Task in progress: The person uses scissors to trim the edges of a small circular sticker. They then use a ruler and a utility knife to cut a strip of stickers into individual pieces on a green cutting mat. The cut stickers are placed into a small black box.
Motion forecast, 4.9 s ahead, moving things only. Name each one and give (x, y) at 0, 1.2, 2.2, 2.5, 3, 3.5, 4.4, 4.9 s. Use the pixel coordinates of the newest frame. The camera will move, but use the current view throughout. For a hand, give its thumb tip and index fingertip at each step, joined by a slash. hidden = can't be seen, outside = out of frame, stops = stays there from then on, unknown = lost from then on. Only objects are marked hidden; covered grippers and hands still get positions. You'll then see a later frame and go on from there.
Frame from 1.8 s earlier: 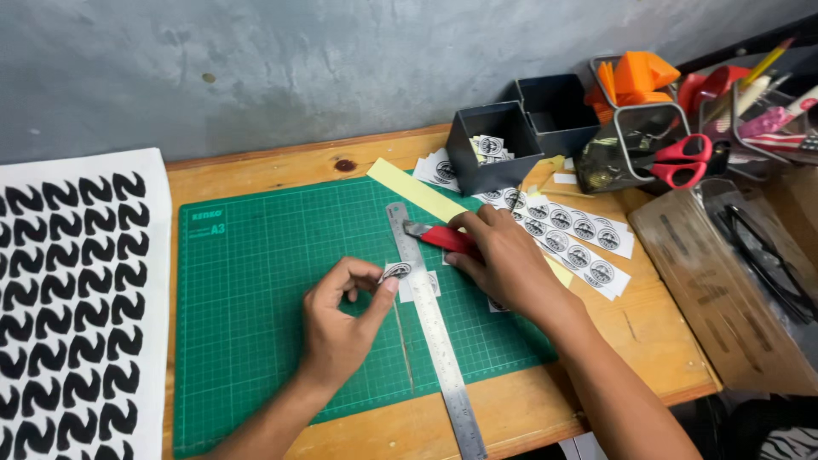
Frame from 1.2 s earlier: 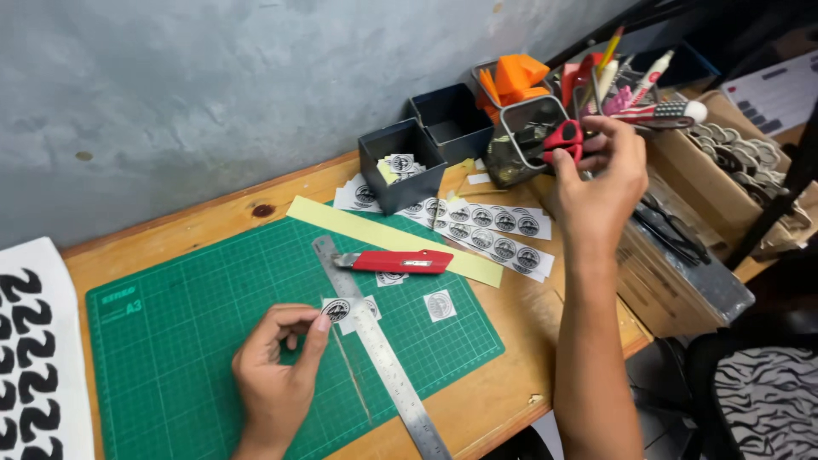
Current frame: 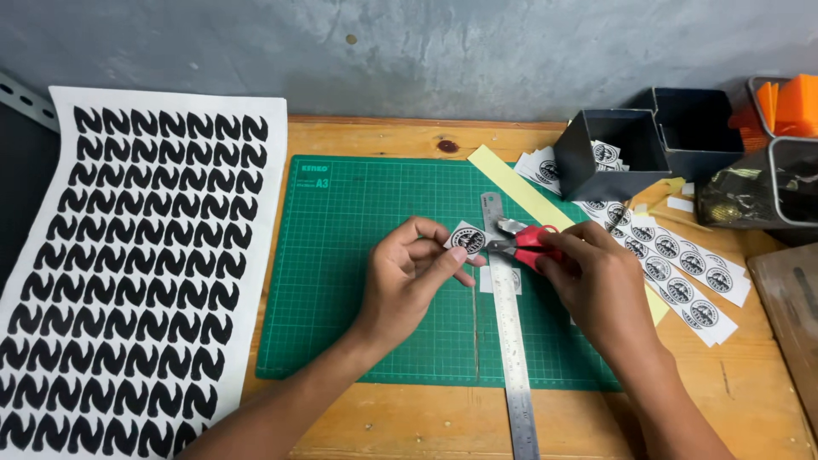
red-handled scissors: (514, 248) (523, 242) (464, 293) (467, 295) stops
small round logo sticker: (467, 240) (459, 249) (431, 256) (439, 263) stops
left hand: (465, 250)/(456, 246) (459, 262)/(449, 274) (424, 265)/(413, 291) (433, 271)/(422, 299) (435, 273)/(430, 300) (438, 277)/(428, 302) (437, 277)/(429, 300) (435, 273)/(423, 297)
right hand: (545, 258)/(544, 243) (482, 265)/(490, 276) (457, 321)/(452, 340) (458, 323)/(453, 341) (460, 325)/(457, 336) stops

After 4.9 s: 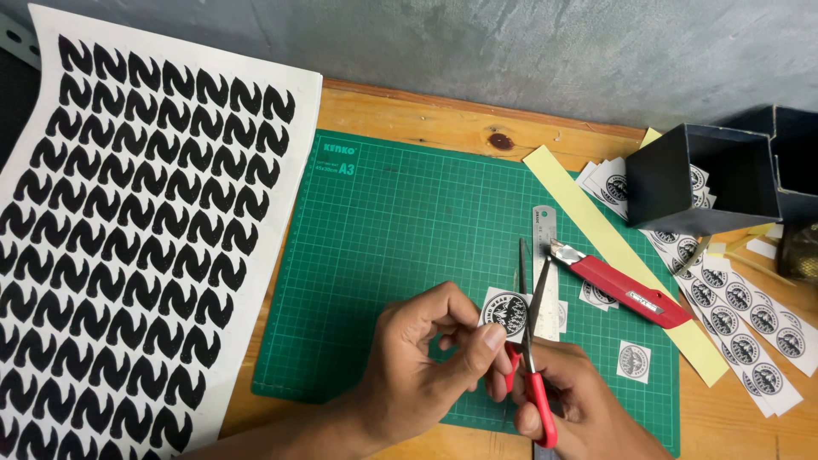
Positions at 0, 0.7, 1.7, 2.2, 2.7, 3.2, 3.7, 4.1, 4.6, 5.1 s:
red-handled scissors: (527, 348) (522, 347) (514, 337) stops
small round logo sticker: (506, 313) (496, 311) (489, 298) (490, 299) (486, 298) (480, 297) (482, 295) (479, 297) (474, 293) (477, 286)
left hand: (501, 331)/(476, 352) (491, 319)/(461, 341) (491, 300)/(469, 330) (490, 301)/(471, 331) (491, 301)/(468, 329) (484, 299)/(452, 321) (488, 296)/(469, 329) (487, 298)/(459, 329) (486, 298)/(452, 322) (484, 289)/(477, 320)
right hand: (526, 415)/(503, 394) (517, 416)/(510, 406) (507, 398)/(499, 396) (506, 397)/(499, 396) (502, 396)/(505, 403) (497, 395)/(512, 405) (499, 395)/(512, 403) (500, 398)/(513, 404) (495, 395)/(515, 405) (495, 394)/(515, 404)

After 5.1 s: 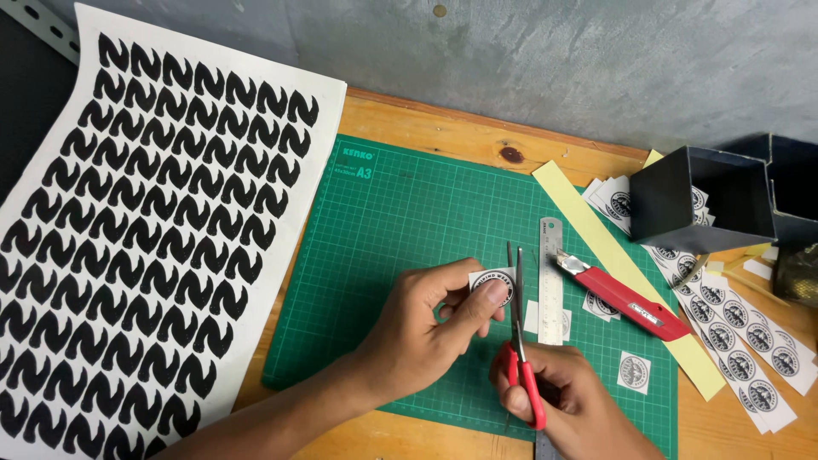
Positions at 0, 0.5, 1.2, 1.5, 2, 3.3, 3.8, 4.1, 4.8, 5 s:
left hand: (499, 289)/(490, 320) (501, 293)/(486, 326) (501, 293)/(455, 318) (500, 291)/(453, 317) (499, 292)/(472, 321) (497, 295)/(484, 327) (499, 294)/(474, 326) (498, 292)/(455, 317) (499, 291)/(489, 327) (504, 295)/(491, 330)

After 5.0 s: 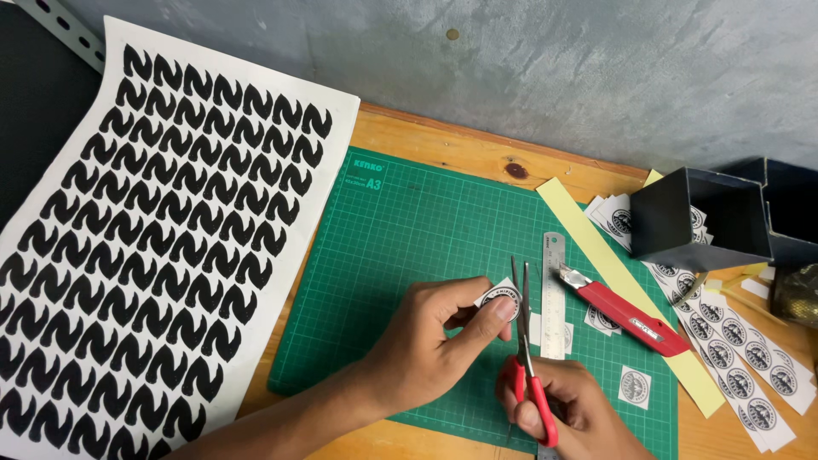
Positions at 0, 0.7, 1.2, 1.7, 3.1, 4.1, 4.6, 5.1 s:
left hand: (510, 305)/(497, 339) (508, 305)/(498, 340) (510, 305)/(491, 343) (505, 300)/(486, 337) (512, 308)/(490, 343) (508, 310)/(481, 338) (506, 307)/(459, 331) (505, 301)/(484, 338)

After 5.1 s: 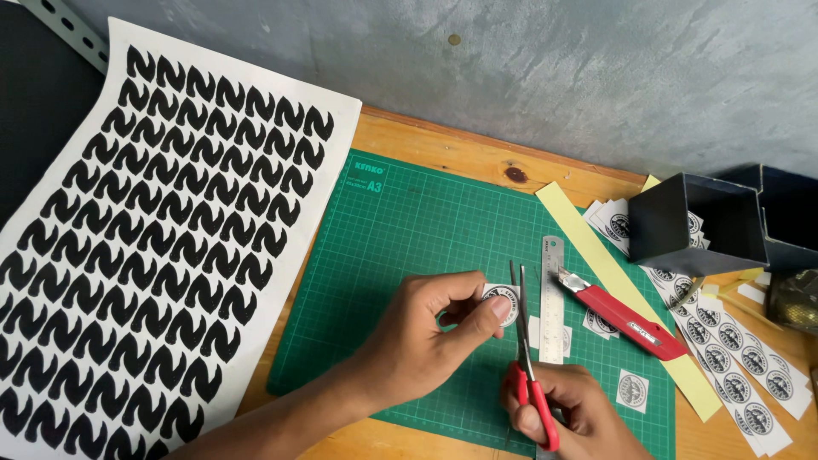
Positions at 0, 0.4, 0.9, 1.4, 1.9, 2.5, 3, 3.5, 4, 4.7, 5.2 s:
left hand: (505, 304)/(484, 340) (506, 305)/(489, 340) (506, 305)/(473, 338) (504, 301)/(490, 335) (510, 312)/(489, 346) (512, 312)/(489, 351) (514, 316)/(493, 353) (512, 317)/(490, 354) (511, 319)/(477, 348) (504, 318)/(441, 326) (513, 313)/(495, 348)

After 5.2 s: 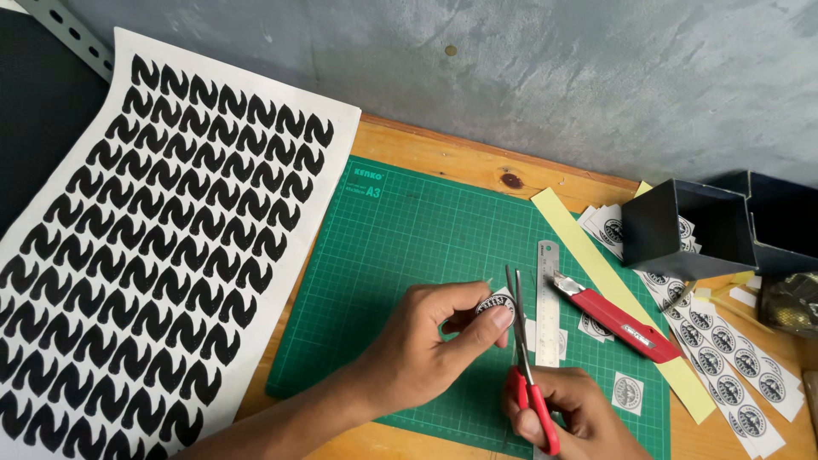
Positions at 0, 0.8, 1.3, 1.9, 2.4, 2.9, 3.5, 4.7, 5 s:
left hand: (508, 314)/(491, 349) (506, 318)/(481, 352) (496, 309)/(476, 346) (507, 318)/(485, 355) (504, 319)/(475, 350) (500, 316)/(469, 347) (507, 319)/(485, 356) (504, 315)/(479, 352) (506, 317)/(476, 351)

